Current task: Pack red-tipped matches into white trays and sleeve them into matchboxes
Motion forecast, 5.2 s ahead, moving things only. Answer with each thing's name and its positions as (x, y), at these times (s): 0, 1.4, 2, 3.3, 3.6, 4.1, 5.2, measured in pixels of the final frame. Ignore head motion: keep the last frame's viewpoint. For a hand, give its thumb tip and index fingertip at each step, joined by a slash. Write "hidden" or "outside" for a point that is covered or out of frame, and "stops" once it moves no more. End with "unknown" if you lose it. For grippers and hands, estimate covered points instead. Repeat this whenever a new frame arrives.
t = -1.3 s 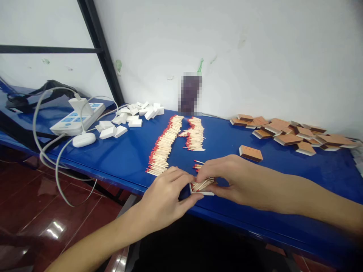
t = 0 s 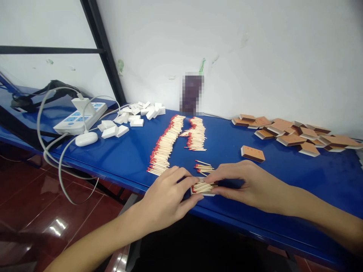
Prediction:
white matchbox tray: (202, 190) (204, 189) (204, 188) (209, 190) (209, 187) (210, 193) (209, 192)
bunch of red-tipped matches: (202, 187) (204, 186) (204, 186) (209, 189) (209, 187) (209, 193) (208, 192)
left hand: (201, 196)/(201, 183) (201, 194)/(205, 182) (200, 196)/(205, 183) (201, 200)/(205, 176) (200, 201)/(205, 178) (203, 200)/(205, 189) (200, 199)/(203, 187)
right hand: (212, 190)/(203, 187) (213, 184)/(211, 186) (210, 180)/(210, 183) (213, 196)/(210, 189) (214, 196)/(211, 188) (216, 178)/(211, 170) (205, 166)/(210, 171)

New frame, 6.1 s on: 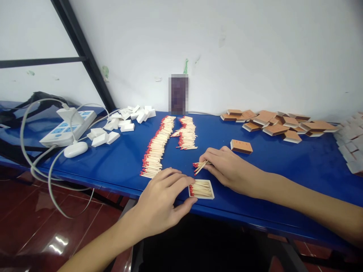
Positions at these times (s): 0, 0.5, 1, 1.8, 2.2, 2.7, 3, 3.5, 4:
small bunch of red-tipped matches: (200, 166) (202, 168) (199, 183) stops
left hand: (194, 197)/(196, 184) (193, 194)/(194, 168) (194, 194)/(195, 175) (189, 196)/(202, 192) (191, 198)/(200, 191) (192, 198)/(199, 190) (193, 197)/(200, 189) (190, 198)/(196, 188) (192, 196)/(200, 188)
right hand: (206, 164)/(200, 171) (205, 165)/(203, 171) (205, 181)/(205, 190) (202, 185)/(204, 194) (202, 186)/(201, 192) (211, 172)/(209, 177) (208, 178)/(205, 186) (205, 195)/(209, 194) (208, 192)/(209, 197)

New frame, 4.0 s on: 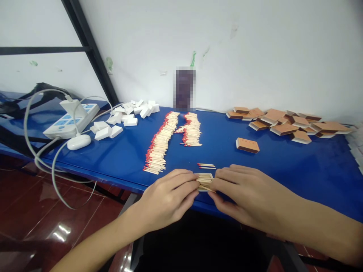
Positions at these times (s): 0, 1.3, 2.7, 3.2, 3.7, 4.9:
few red-tipped matches: (206, 165) (206, 165) (206, 165) (205, 166) (207, 169) (215, 172)
right hand: (212, 189)/(212, 194) (212, 175)/(212, 179) (211, 175)/(209, 177) (211, 165)/(210, 164) (210, 165)/(214, 170) (222, 173)/(229, 177)

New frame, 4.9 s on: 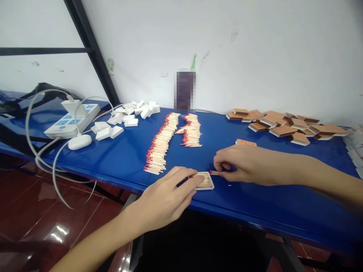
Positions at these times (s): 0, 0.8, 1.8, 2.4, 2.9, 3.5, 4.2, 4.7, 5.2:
few red-tipped matches: (216, 173) (201, 180) hidden hidden hidden hidden hidden hidden hidden
few red-tipped matches: hidden hidden (192, 146) (194, 152) stops
left hand: (191, 193)/(205, 181) (191, 190)/(197, 183) (189, 191)/(202, 186) stops
right hand: (222, 174)/(229, 177) (210, 184)/(213, 186) (196, 145)/(195, 148) (199, 151)/(200, 154) (201, 148)/(196, 149) (202, 149)/(194, 149) (198, 155)/(190, 154) (198, 156)/(188, 155) (195, 153)/(192, 154)

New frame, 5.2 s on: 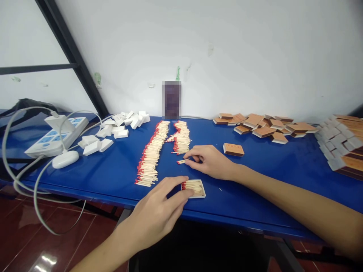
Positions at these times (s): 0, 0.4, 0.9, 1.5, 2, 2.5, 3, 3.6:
left hand: (181, 200)/(194, 192) (180, 201)/(194, 193) (181, 202)/(193, 194) (180, 201)/(193, 195) (179, 202)/(194, 194) (179, 202)/(193, 195) (181, 201)/(193, 194) (181, 199)/(191, 175)
right hand: (186, 161)/(184, 162) (188, 160)/(187, 162) (184, 153)/(183, 156) (184, 156)/(186, 160) (190, 156)/(192, 157) (186, 157)/(182, 155) (184, 162)/(186, 165) (186, 165)/(184, 168)

